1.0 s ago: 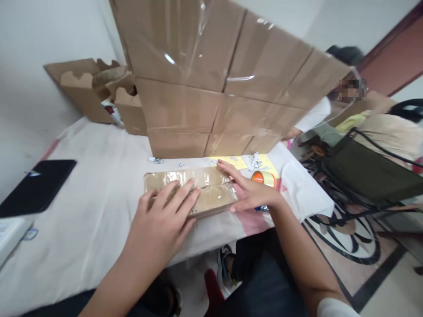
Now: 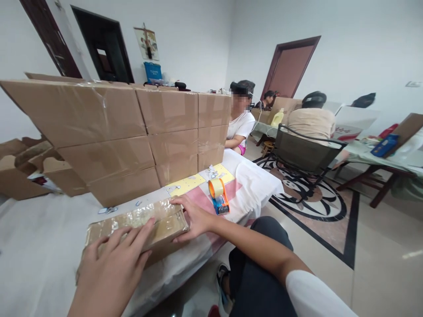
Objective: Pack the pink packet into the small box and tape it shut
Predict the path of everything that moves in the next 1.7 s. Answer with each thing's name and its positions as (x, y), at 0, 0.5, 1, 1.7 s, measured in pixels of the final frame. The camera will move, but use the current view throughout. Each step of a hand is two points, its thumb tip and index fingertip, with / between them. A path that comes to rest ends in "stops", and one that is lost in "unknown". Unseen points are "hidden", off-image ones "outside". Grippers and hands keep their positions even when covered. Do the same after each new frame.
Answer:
small taped cardboard box: (137, 233) (232, 185) (247, 157) (235, 148)
left hand: (138, 245)/(154, 220) (158, 241)/(154, 221) (182, 252)/(187, 226) (187, 251)/(186, 227)
right hand: (177, 250)/(170, 205) (251, 217)/(271, 184) (245, 164)/(257, 158) (220, 157)/(234, 146)

